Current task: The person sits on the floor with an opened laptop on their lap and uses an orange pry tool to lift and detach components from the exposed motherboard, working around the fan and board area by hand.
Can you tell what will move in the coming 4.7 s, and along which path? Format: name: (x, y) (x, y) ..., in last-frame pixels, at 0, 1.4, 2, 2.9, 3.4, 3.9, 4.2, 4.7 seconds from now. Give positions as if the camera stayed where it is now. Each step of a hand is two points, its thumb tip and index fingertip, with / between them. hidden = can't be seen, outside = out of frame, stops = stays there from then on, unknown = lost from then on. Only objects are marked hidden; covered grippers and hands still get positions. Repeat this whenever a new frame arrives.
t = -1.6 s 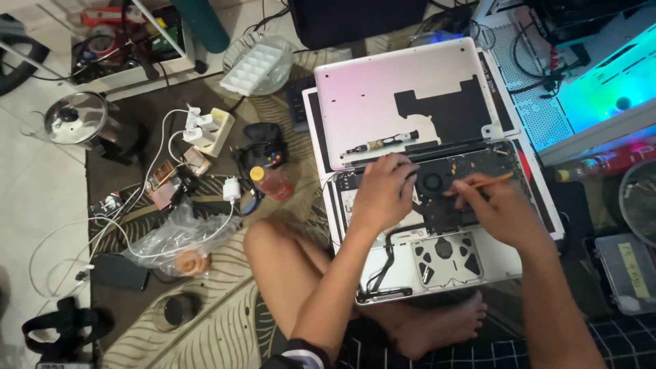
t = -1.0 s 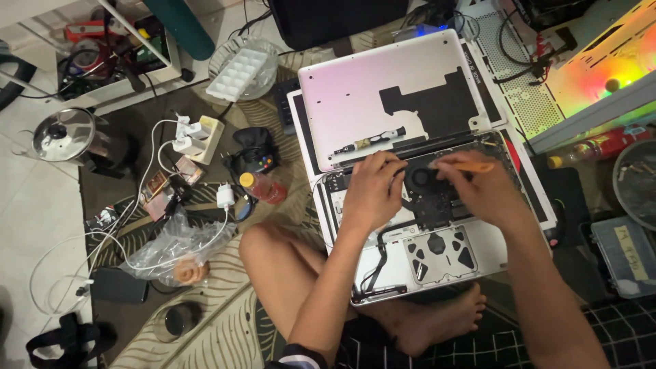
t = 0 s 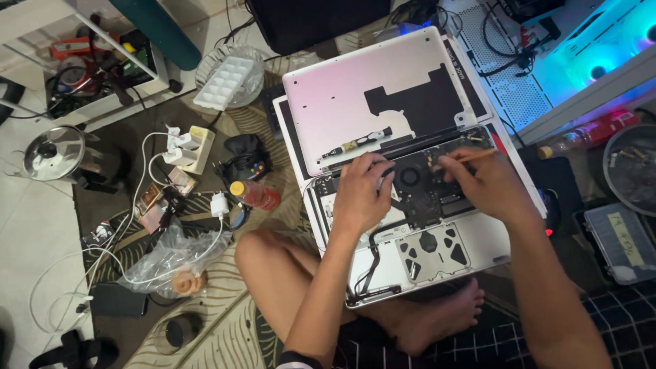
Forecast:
orange brush tool: (466, 159) (480, 134) (497, 135) (532, 158) (542, 180) (530, 179) (520, 180) (498, 186)
right hand: (441, 162)/(445, 180) (457, 137)/(459, 158) (483, 134)/(481, 152) (514, 151)/(509, 174) (519, 179)/(509, 188) (509, 180)/(500, 192) (497, 184)/(493, 197) (474, 184)/(466, 184)

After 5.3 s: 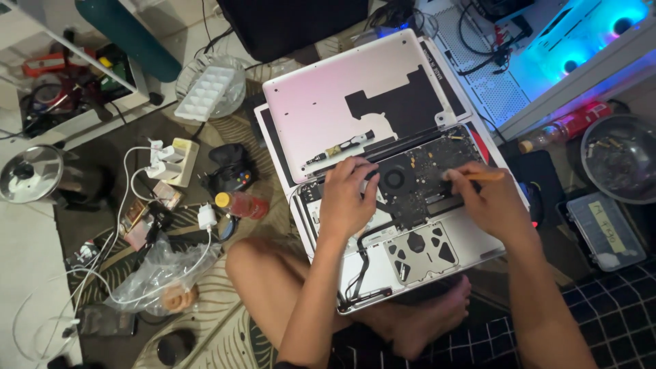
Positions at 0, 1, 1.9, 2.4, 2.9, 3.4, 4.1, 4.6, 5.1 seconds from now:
orange brush tool: (476, 176) (480, 173) (539, 194) (523, 184) (516, 201) (521, 198) (517, 194) (488, 210) (457, 211)
right hand: (451, 176)/(451, 186) (461, 183)/(453, 175) (517, 200)/(513, 195) (499, 184)/(503, 187) (495, 187)/(480, 191) (506, 188)/(493, 199) (489, 188)/(493, 182) (463, 206)/(461, 204) (432, 209)/(432, 206)

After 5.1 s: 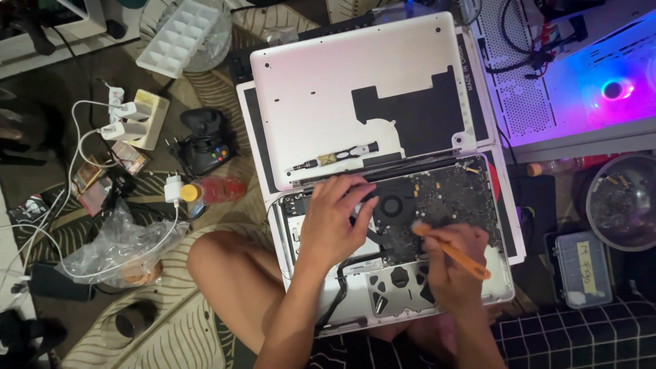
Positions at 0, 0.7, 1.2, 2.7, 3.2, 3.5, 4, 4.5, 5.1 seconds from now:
orange brush tool: (453, 252) (486, 228) (466, 172) (546, 157) (538, 165) (537, 162) (536, 163) (533, 163) (517, 161)
left hand: (374, 201)/(374, 190) (377, 204)/(378, 187) (420, 140)/(419, 127) (424, 152)/(418, 154) (424, 151)/(417, 152) (424, 150)/(417, 152) (423, 151)/(416, 153) (426, 153)/(418, 154) (423, 157)/(416, 155)
right hand: (426, 242)/(427, 239) (464, 227)/(455, 224) (449, 180)/(455, 176) (535, 155)/(541, 148) (524, 165)/(530, 158) (523, 164)/(528, 155) (521, 164)/(525, 157) (519, 162)/(523, 158) (505, 161)/(512, 157)

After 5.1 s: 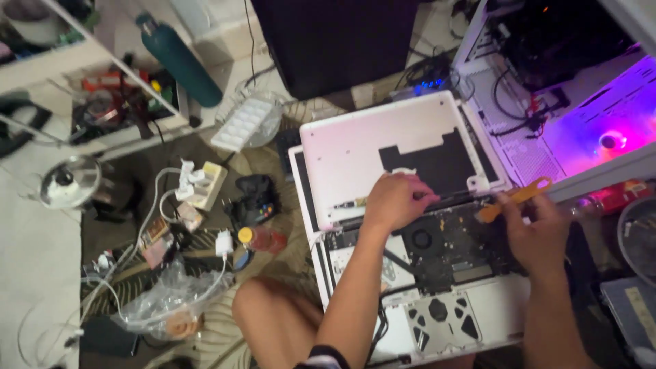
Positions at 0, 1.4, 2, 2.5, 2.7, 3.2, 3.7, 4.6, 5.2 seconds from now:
orange brush tool: (515, 199) (503, 209) (523, 205) (534, 210) (538, 215) (554, 255) (547, 257) (491, 269) (457, 281)
right hand: (505, 200)/(511, 197) (492, 211)/(498, 211) (518, 211)/(517, 205) (524, 214)/(524, 207) (528, 216)/(530, 210) (537, 259)/(531, 254) (540, 262)/(537, 260) (471, 272)/(471, 263) (441, 292)/(439, 278)

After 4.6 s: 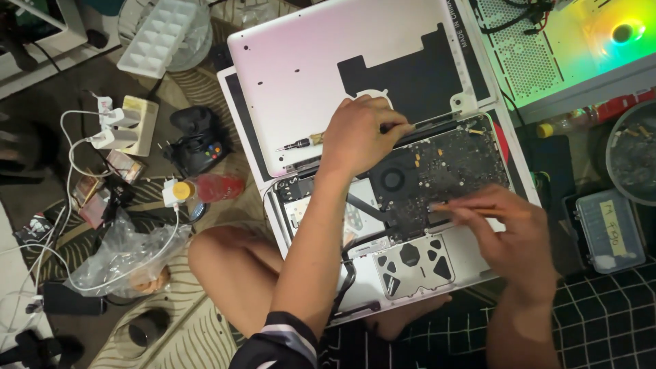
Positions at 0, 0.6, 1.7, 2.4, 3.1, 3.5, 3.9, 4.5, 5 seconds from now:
orange brush tool: (480, 211) (440, 232) (438, 181) (515, 148) (530, 142) (546, 147) (539, 156) (558, 192) (564, 185)
right hand: (456, 215)/(456, 206) (421, 245)/(419, 231) (418, 186)/(414, 175) (497, 156)/(495, 148) (514, 146)/(511, 137) (528, 151)/(522, 149) (522, 164)/(528, 159) (544, 199)/(541, 197) (547, 188)/(548, 177)

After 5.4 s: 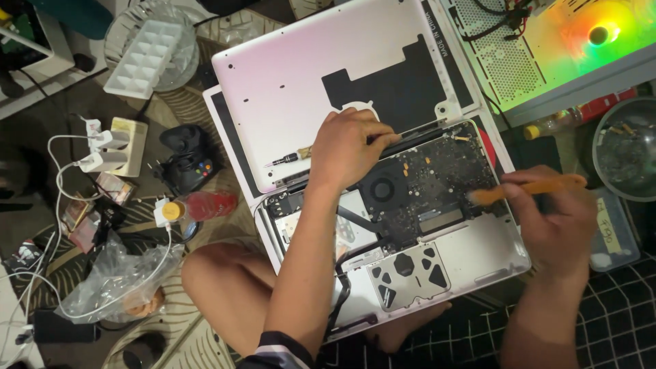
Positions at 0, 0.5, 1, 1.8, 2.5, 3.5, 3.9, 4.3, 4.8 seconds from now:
orange brush tool: (528, 189) (525, 184) (544, 175) (521, 187) (529, 180) (524, 172) stops
small precision screwdriver: (308, 153) (308, 153) (308, 153) (308, 153) (308, 153) (308, 153) (312, 156) (316, 159) (333, 153)
left hand: (393, 137)/(392, 140) (393, 136)/(391, 139) (393, 137)/(392, 140) (393, 137)/(392, 140) (397, 135)/(393, 136) (401, 137)/(397, 137) (360, 113)/(366, 105) (303, 176)/(306, 157) (309, 172)/(319, 160)
right hand: (504, 190)/(511, 180) (511, 186)/(509, 177) (529, 169)/(533, 160) (506, 184)/(508, 175) (522, 178)/(521, 174) (514, 171)/(518, 163) stops

